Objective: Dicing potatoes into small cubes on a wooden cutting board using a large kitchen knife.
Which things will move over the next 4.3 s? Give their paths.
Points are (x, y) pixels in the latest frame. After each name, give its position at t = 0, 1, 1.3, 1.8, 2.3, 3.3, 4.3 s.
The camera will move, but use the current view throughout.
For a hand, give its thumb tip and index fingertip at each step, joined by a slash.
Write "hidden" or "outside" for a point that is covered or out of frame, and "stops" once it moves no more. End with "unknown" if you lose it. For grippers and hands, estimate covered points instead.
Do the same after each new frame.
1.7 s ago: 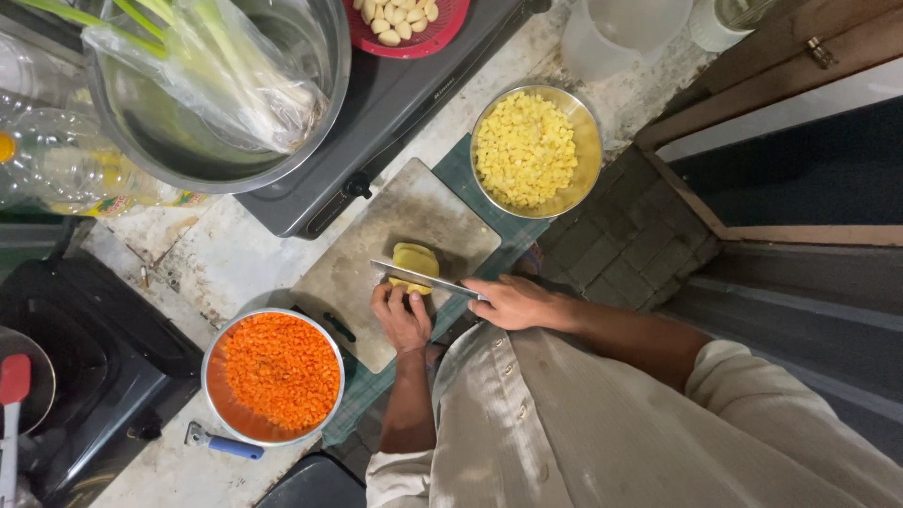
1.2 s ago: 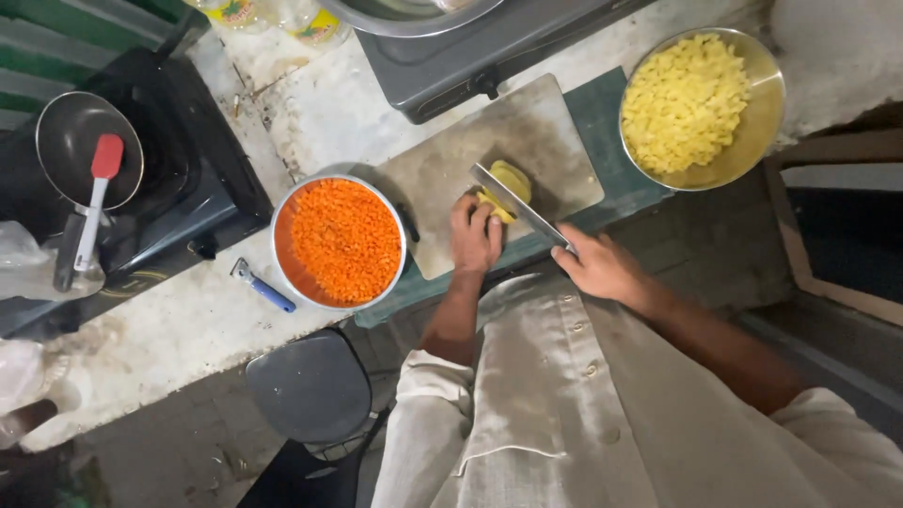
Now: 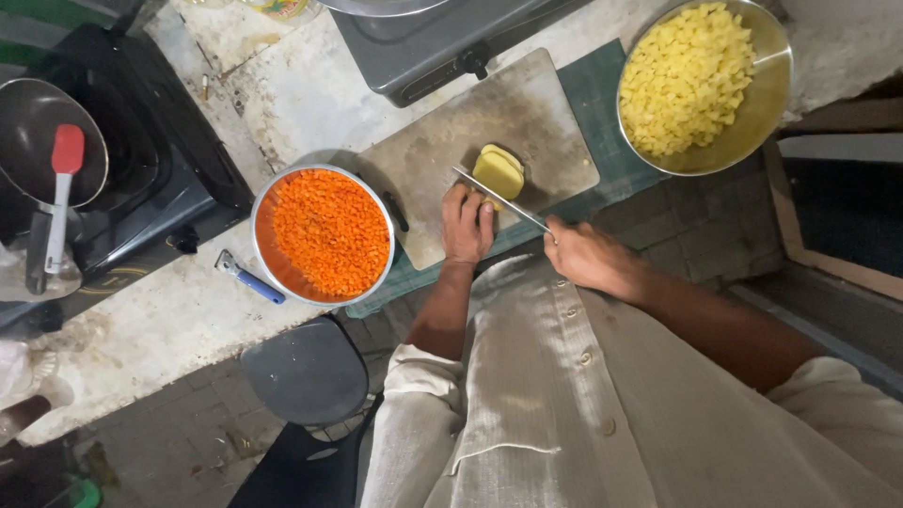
large steel kitchen knife: (505, 202) (528, 177) (514, 202) (512, 209) (513, 198) (519, 194) (517, 184)
peeled sliced potato: (495, 176) (493, 186) (496, 179) (496, 178) (495, 178) (495, 179) (485, 196)
right hand: (548, 241)/(552, 238) (562, 219)/(570, 220) (557, 243)/(562, 241) (554, 248)/(555, 240) (559, 239)/(557, 231) (559, 244)/(563, 243) (551, 222)/(563, 232)

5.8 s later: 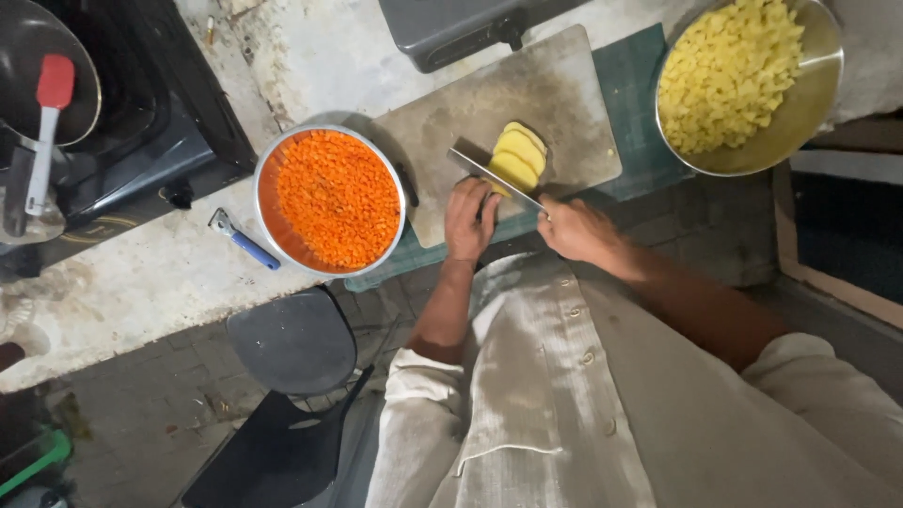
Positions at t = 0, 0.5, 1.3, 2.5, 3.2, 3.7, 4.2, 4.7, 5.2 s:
large steel kitchen knife: (502, 182) (559, 157) (564, 183) (587, 163) (589, 177) (584, 187) (583, 196) (583, 197) (598, 182)
left hand: (500, 196)/(490, 184) (523, 207)/(490, 175) (537, 202)/(500, 155) (535, 170)/(496, 120) (530, 176)/(491, 132) (539, 169)/(503, 132) (535, 169)/(502, 132) stops
right hand: (543, 214)/(544, 212) (587, 208)/(596, 212) (597, 235)/(604, 237) (615, 216)/(616, 212) (617, 233)/(618, 232) (612, 242)/(618, 247) (610, 245)/(622, 252) (610, 244)/(625, 252) (623, 236)/(631, 245)

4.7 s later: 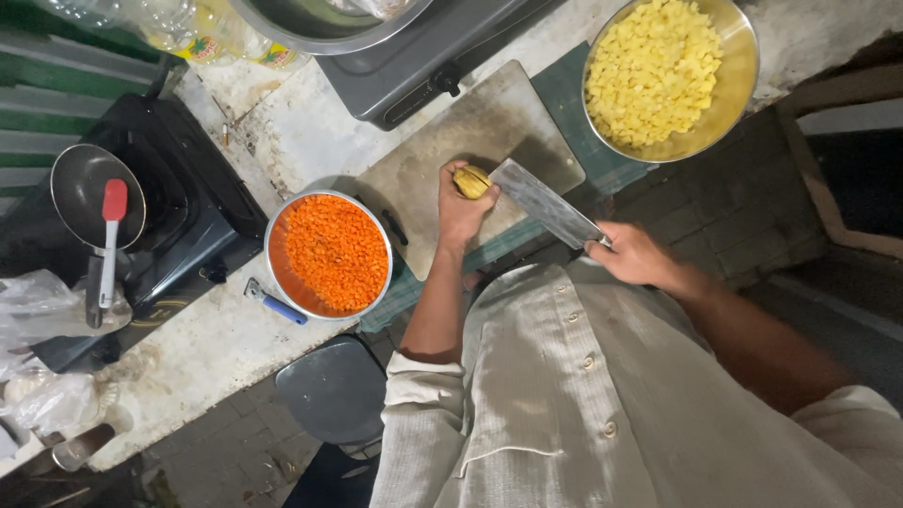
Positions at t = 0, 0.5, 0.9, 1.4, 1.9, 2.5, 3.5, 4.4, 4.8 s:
large steel kitchen knife: (550, 206) (560, 190) (542, 201) (542, 177) (498, 205) (494, 201) (496, 199) (490, 196) (481, 201)
peeled sliced potato: (470, 182) (467, 182) (469, 203) stops
single potato end slice: hidden (491, 166) (485, 162) (521, 132) stops
left hand: (499, 190)/(465, 164) (496, 190)/(459, 165) (484, 223)/(449, 183) (504, 215)/(446, 169) (509, 218)/(446, 176) (504, 204)/(449, 173) (483, 218)/(480, 200) stops
right hand: (585, 245)/(602, 250) (595, 235)/(605, 242) (581, 248)/(589, 251) (570, 225)/(576, 219) (536, 242)/(539, 229) (539, 244)/(536, 224) (544, 241)/(541, 224) (535, 229)/(539, 219) (531, 232)/(535, 225)

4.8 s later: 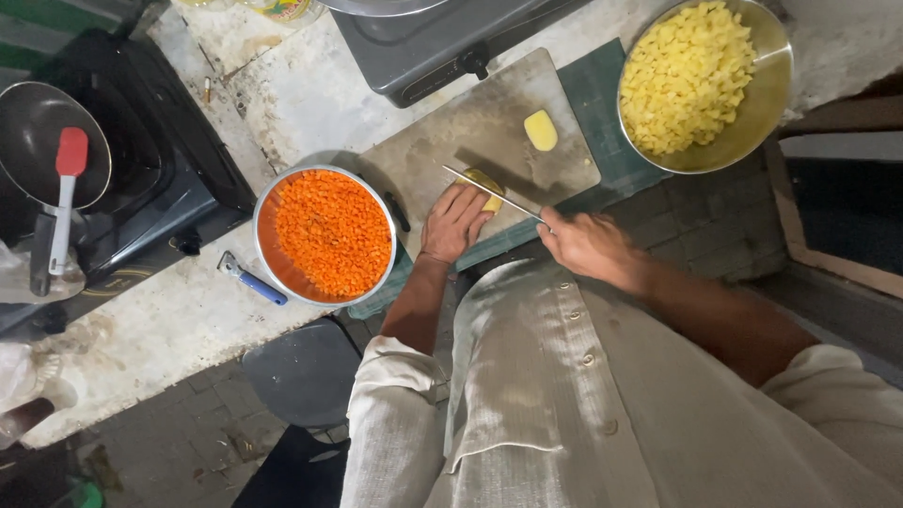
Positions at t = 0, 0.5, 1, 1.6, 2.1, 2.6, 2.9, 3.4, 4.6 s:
right hand: (547, 232)/(550, 225) (544, 231)/(547, 229) (532, 210)/(534, 202) (549, 234)/(556, 233) (531, 221)/(536, 210) (550, 229)/(547, 224) (548, 228)/(551, 231) (531, 219)/(535, 212) (532, 219)/(537, 220)

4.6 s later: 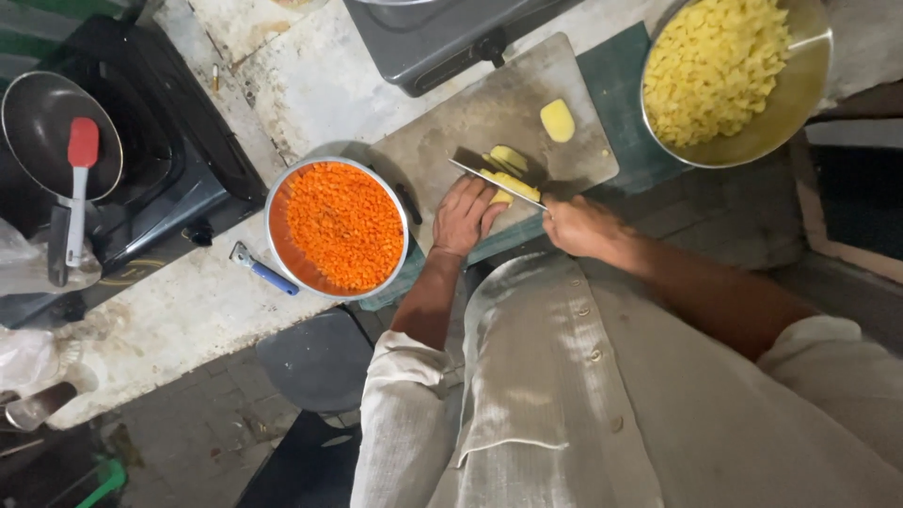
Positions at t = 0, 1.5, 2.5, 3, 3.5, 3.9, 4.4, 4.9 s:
large steel kitchen knife: (501, 186) (499, 186) (501, 196) (481, 183) (504, 201) (500, 199) (489, 194) (488, 199)
left hand: (508, 206)/(498, 186) (501, 206)/(495, 190) (498, 207)/(490, 194) (499, 211)/(492, 196) (497, 209)/(491, 198) (496, 208)/(490, 197) (495, 209)/(488, 199) (485, 218)/(480, 205)
right hand: (546, 214)/(551, 215) (542, 216)/(547, 214) (545, 228)/(553, 228) (523, 213)/(525, 208) (553, 235)/(556, 234) (545, 236)/(551, 235) (529, 226)/(535, 220) (534, 235)/(533, 225)

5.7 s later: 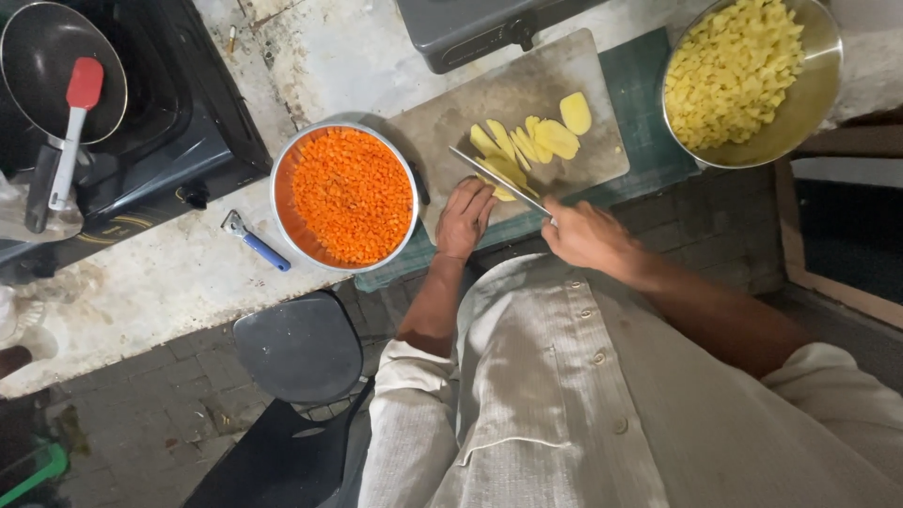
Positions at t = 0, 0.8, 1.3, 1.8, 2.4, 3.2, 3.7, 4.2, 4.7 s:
large steel kitchen knife: (502, 182) (490, 175) (503, 186) (495, 186) (543, 160) (542, 164) (621, 113) (597, 221) (604, 239)
peeled sliced potato: (509, 155) (509, 154) (514, 153) (513, 154) (517, 150) (525, 155) (529, 150) (517, 151) (525, 154)
left hand: (497, 199)/(494, 188) (497, 196)/(495, 187) (496, 195)/(493, 188) (496, 195)/(494, 188) (504, 180)/(501, 174) (509, 190)/(532, 157) (510, 190)/(517, 171) (555, 153)/(572, 129) (542, 141)/(556, 122)
right hand: (549, 226)/(548, 217) (533, 213)/(533, 203) (548, 224)/(550, 220) (544, 220)/(543, 215) (586, 206)/(591, 191) (579, 210)/(573, 198) (622, 196)/(636, 170) (595, 289)/(611, 280) (610, 300)/(623, 287)

